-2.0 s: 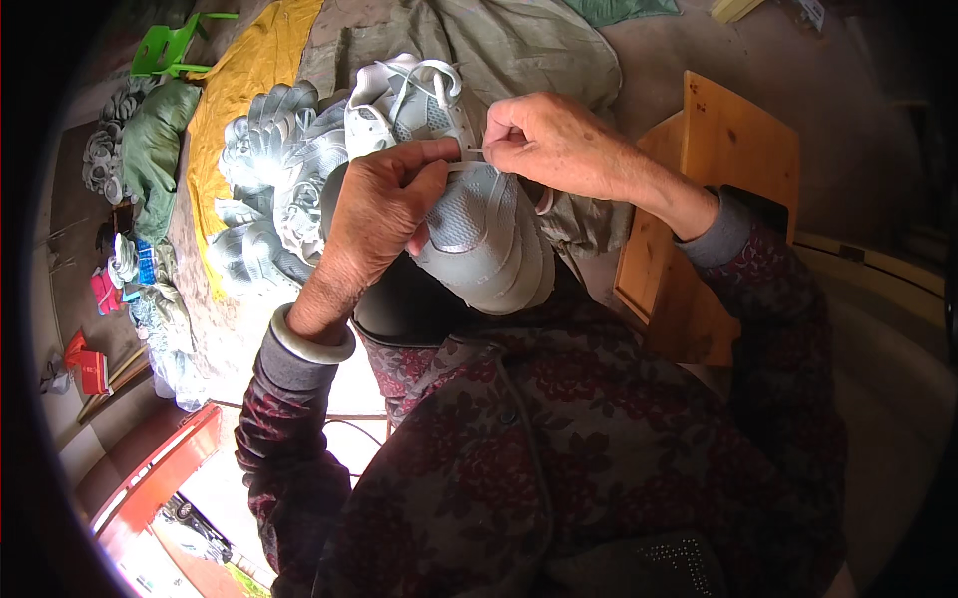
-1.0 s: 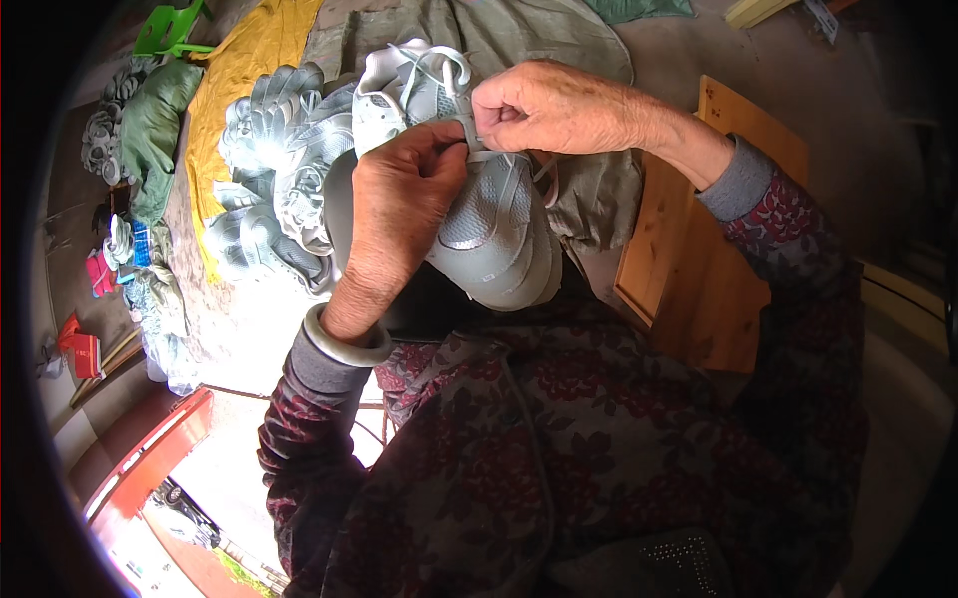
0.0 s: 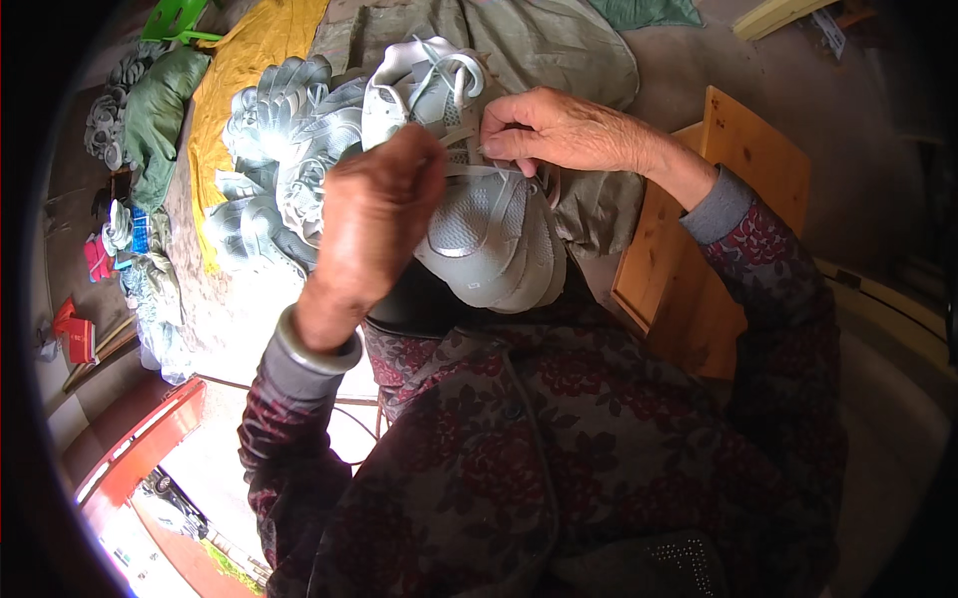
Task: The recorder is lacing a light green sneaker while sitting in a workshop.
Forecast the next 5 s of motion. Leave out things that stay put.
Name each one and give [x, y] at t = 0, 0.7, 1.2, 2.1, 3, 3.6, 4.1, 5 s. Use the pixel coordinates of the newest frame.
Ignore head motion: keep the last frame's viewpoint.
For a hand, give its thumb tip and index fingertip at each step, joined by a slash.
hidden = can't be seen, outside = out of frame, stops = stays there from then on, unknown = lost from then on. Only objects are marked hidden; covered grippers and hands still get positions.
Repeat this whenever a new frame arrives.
light green sneaker upper: [461, 194] [452, 183] stops
light green flat shoelace: [461, 147] [413, 161] [436, 152] [375, 172] [368, 164] [352, 173] [357, 174] [343, 176]
left hand: [427, 164]/[434, 158] [242, 260]/[240, 248] [389, 200]/[371, 178] [236, 224]/[230, 231] [261, 208]/[257, 209] [214, 236]/[209, 246] stops
right hand: [485, 153]/[495, 157] [501, 143]/[512, 143] [494, 205]/[519, 157] [486, 267]/[457, 237] [501, 161]/[490, 149] outside [412, 26]/[408, 29] [455, 101]/[450, 100]

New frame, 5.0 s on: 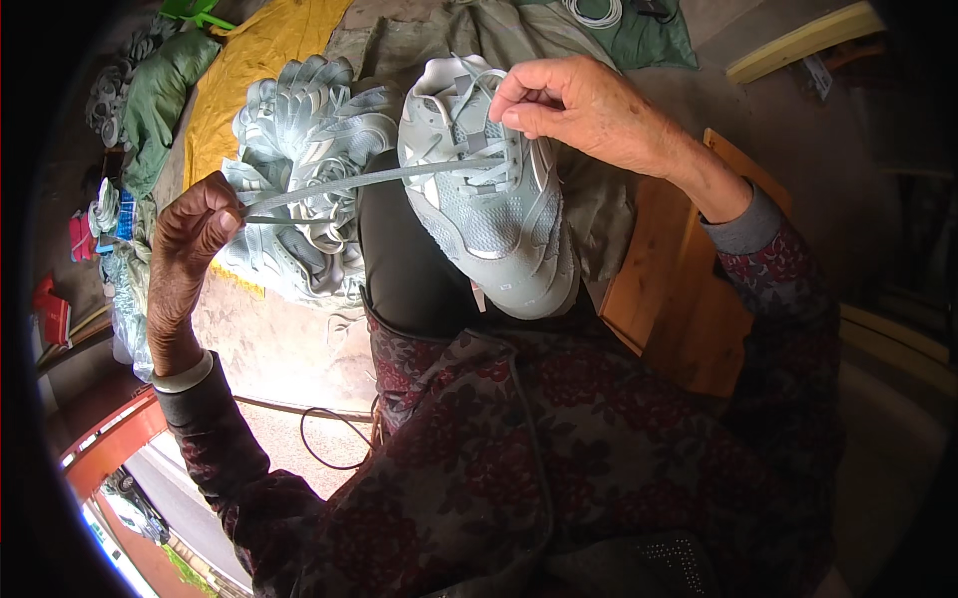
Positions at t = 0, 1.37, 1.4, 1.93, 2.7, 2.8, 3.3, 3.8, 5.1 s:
light green flat shoelace: [382, 176] [593, 73] [594, 78] [668, 100] [540, 150] [524, 151] [499, 161] [487, 157] [477, 148]
left hand: [238, 216]/[231, 227] [282, 101]/[306, 107] [299, 106]/[319, 118] [440, 171]/[440, 160] [460, 159]/[455, 148] [458, 159]/[455, 147] [466, 163]/[459, 157] [472, 160]/[463, 155] [444, 142]/[449, 140]

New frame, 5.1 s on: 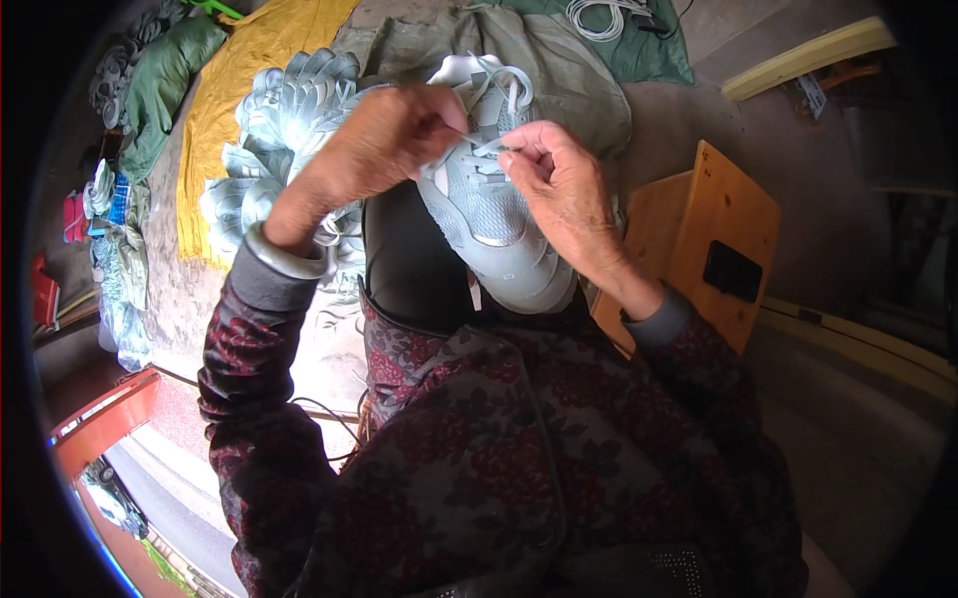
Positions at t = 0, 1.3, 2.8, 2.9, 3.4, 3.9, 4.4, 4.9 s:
light green flat shoelace: [482, 145] [446, 147] [405, 159] [391, 157] [368, 187] [387, 168] [386, 179] [405, 206]
left hand: [451, 137]/[456, 136] [379, 184]/[379, 156] [313, 186]/[316, 190] [298, 178]/[296, 185] [305, 242]/[296, 225] [325, 259]/[327, 256] [350, 195]/[352, 165] [409, 154]/[419, 159]
right hand: [506, 158]/[514, 146] [521, 138]/[515, 130] [424, 95]/[434, 98] [359, 115]/[338, 105] [353, 176]/[370, 185] [537, 61]/[539, 52] [449, 108]/[448, 96] [477, 137]/[479, 125]

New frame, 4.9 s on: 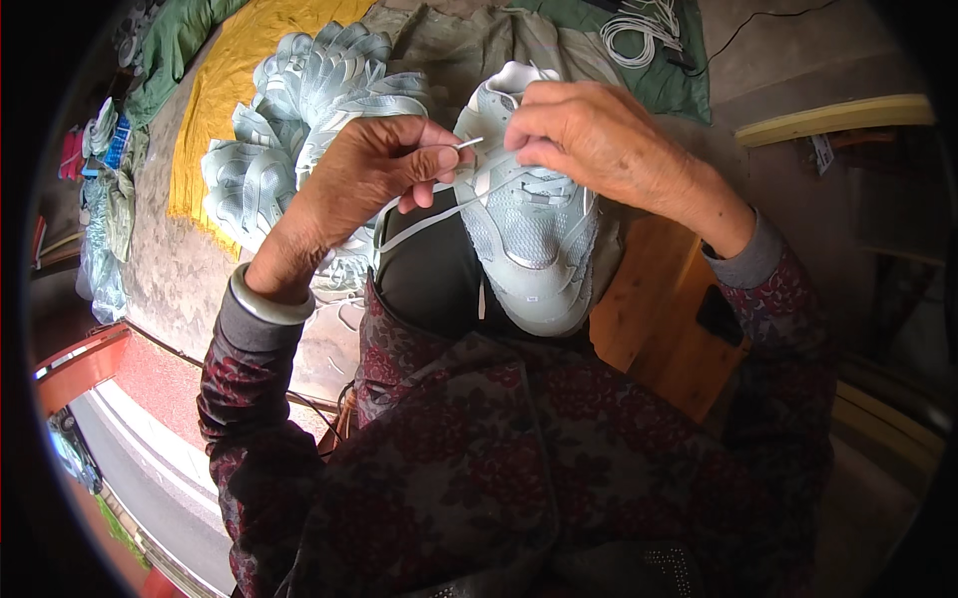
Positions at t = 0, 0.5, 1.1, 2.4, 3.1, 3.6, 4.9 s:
light green flat shoelace: [442, 209] [477, 155] [527, 151] [530, 165] [532, 166] [540, 167] [542, 162]
left hand: [458, 158]/[462, 164] [456, 177]/[456, 179] [513, 164]/[508, 154] [501, 163]/[501, 157] [515, 157]/[512, 153] [529, 158]/[525, 152] [523, 154]/[517, 145]
right hand: [525, 154]/[528, 142] [510, 131]/[520, 129] [545, 119]/[549, 120] [563, 156]/[544, 157] [552, 149]/[547, 157] [566, 152]/[555, 152] [557, 152]/[555, 152]

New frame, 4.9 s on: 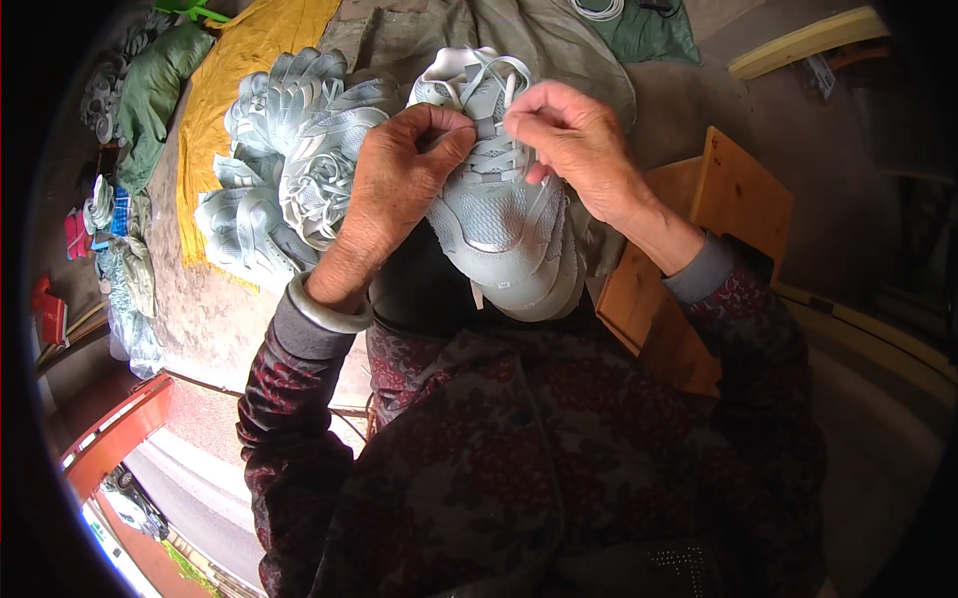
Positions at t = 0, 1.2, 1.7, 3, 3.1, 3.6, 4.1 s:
light green flat shoelace: [494, 142] [552, 93] [386, 157] [428, 143] [427, 132] [450, 146] [450, 158]
left hand: [471, 139]/[467, 131] [426, 153]/[422, 148] [183, 231]/[193, 211] [379, 146]/[401, 147] [410, 145]/[429, 151] [431, 144]/[432, 155] [434, 164]/[432, 169]
right hand: [503, 128]/[504, 129] outside [503, 111]/[488, 114] [472, 132]/[482, 130] [472, 129]/[481, 132] [468, 133]/[468, 129] [465, 152]/[467, 149]

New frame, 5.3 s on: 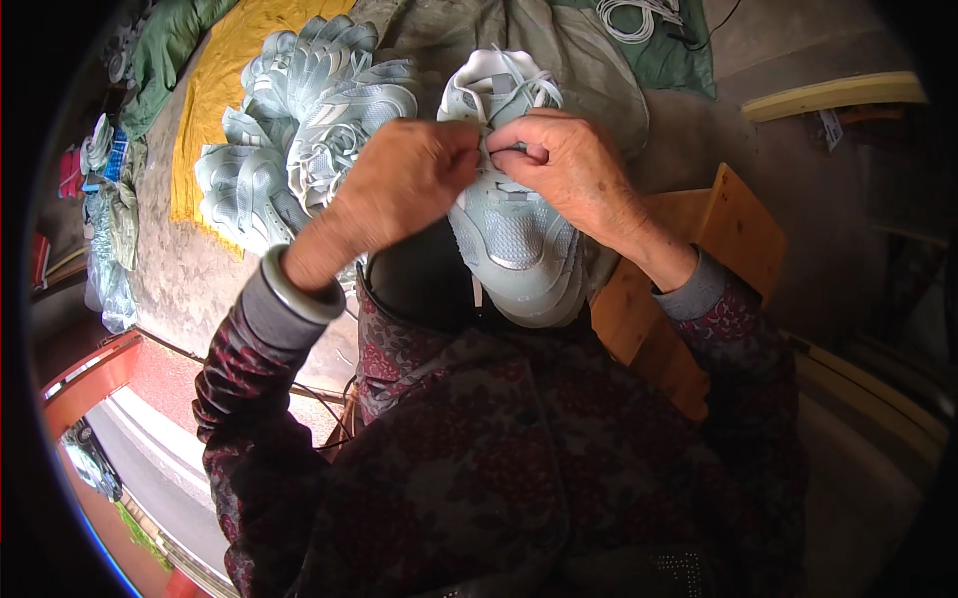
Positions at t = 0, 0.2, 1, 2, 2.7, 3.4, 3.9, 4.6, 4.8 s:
light green sneaker upper: [509, 199] [509, 197] [515, 189] [526, 181] [508, 196] [519, 199] [512, 192] [478, 188] [471, 191]
light green flat shoelace: [488, 157] [488, 157] [485, 142] [485, 131] [452, 179] [468, 171] [625, 104] [626, 63] [554, 64]
left hand: [470, 164]/[464, 160] [466, 157]/[454, 162] [455, 151]/[444, 167] [483, 88]/[522, 70] [439, 152]/[457, 132] [474, 140]/[504, 121] [465, 141]/[491, 111] [432, 137]/[453, 94] [439, 159]/[455, 145]
right hand: [498, 159]/[498, 149] [497, 156]/[498, 147] [535, 131]/[537, 124] [555, 111]/[550, 117] [508, 170]/[510, 162] [534, 175]/[535, 167] [804, 58]/[814, 63] unknown

